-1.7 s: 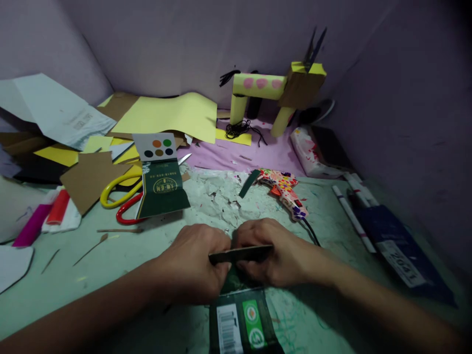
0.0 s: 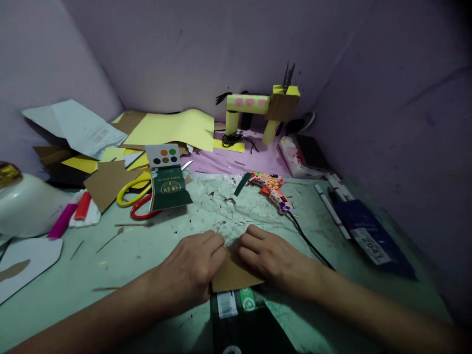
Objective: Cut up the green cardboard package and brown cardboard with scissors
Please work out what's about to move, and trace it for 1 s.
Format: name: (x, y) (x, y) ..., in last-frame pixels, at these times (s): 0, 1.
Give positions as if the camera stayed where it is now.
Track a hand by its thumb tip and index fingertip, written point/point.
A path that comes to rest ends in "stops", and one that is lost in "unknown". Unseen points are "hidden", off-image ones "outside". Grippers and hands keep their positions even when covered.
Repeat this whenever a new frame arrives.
green cardboard strip with barcode: (240, 303) (242, 323)
left hand: (210, 266)/(222, 266) (219, 273)/(228, 279)
right hand: (240, 261)/(244, 267) (243, 273)/(245, 277)

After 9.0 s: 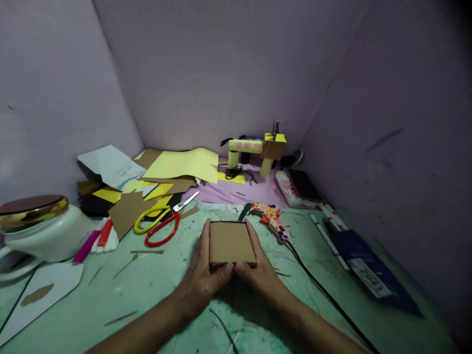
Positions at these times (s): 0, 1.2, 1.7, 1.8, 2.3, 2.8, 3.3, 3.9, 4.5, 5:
green cardboard strip with barcode: (232, 266) (206, 245) (211, 245) (211, 246) (208, 249) (204, 246) (203, 249) (200, 254) (203, 257) (205, 250)
green cardboard piece with gold logo and colored dots: (232, 242) (228, 237) (230, 235) (229, 235) (232, 236) (226, 239) (227, 246) (227, 244) (217, 231) (207, 217)
left hand: (233, 258)/(207, 221) (196, 217)/(207, 213) (198, 218)/(202, 209) (198, 217)/(203, 211) (203, 222)/(209, 216) (195, 217)/(200, 216) (198, 221)/(201, 219) (201, 221)/(211, 226) (202, 223)/(207, 213) (202, 224)/(192, 201)
right hand: (237, 266)/(244, 216) (238, 263)/(230, 214) (236, 262)/(228, 213) (232, 264)/(227, 212) (228, 266)/(227, 214) (221, 281)/(224, 218) (226, 294)/(233, 255) (225, 305)/(210, 256) (221, 295)/(223, 231) (218, 297)/(223, 225)

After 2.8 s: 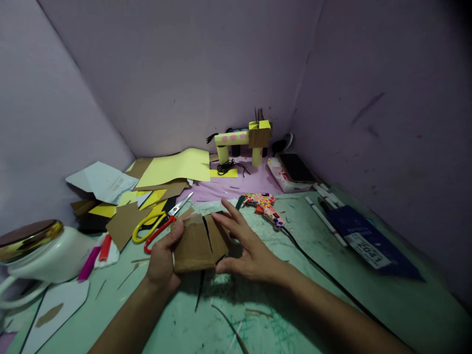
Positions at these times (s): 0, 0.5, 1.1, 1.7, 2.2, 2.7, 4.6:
green cardboard strip with barcode: (193, 247) (192, 251) (190, 256) (192, 258) (193, 251) (213, 263) (226, 255)
green cardboard piece with gold logo and colored dots: (217, 236) (218, 243) (218, 241) (205, 230) (194, 218) (208, 236) (213, 231)
left hand: (185, 220)/(189, 218) (188, 223)/(191, 220) (190, 223)/(202, 226) (189, 225)/(197, 213) (186, 226)/(179, 205) (210, 258)/(189, 217) (190, 232)/(198, 213)
right hand: (213, 278)/(211, 216) (216, 291)/(221, 251) (218, 301)/(197, 256) (214, 291)/(203, 230) (214, 293)/(207, 224) (212, 292)/(231, 208) (246, 230)/(235, 216)

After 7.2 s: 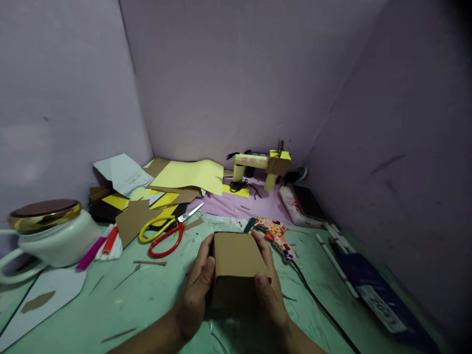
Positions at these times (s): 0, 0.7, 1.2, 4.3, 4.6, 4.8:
green cardboard strip with barcode: (236, 293) (229, 266) (233, 259) (219, 247) (218, 245) (223, 254)
green cardboard piece with gold logo and colored dots: (237, 255) (230, 232) (234, 229) (221, 224) (219, 227) (224, 228)
left hand: (210, 250)/(217, 231) (213, 229)/(223, 222) (218, 224)/(222, 216) unknown

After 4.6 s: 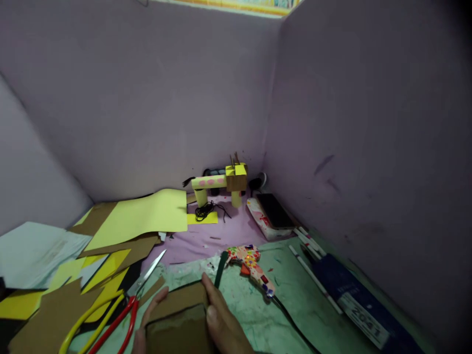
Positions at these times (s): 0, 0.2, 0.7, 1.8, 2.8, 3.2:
green cardboard strip with barcode: (177, 332) (188, 340) (179, 328) (175, 342) outside outside
green cardboard piece with gold logo and colored dots: (177, 299) (187, 292) (168, 285) (156, 296) (127, 303) (116, 306)
right hand: (207, 307)/(201, 274) (212, 297)/(203, 273) (217, 304)/(221, 283) (197, 347)/(205, 339) outside outside

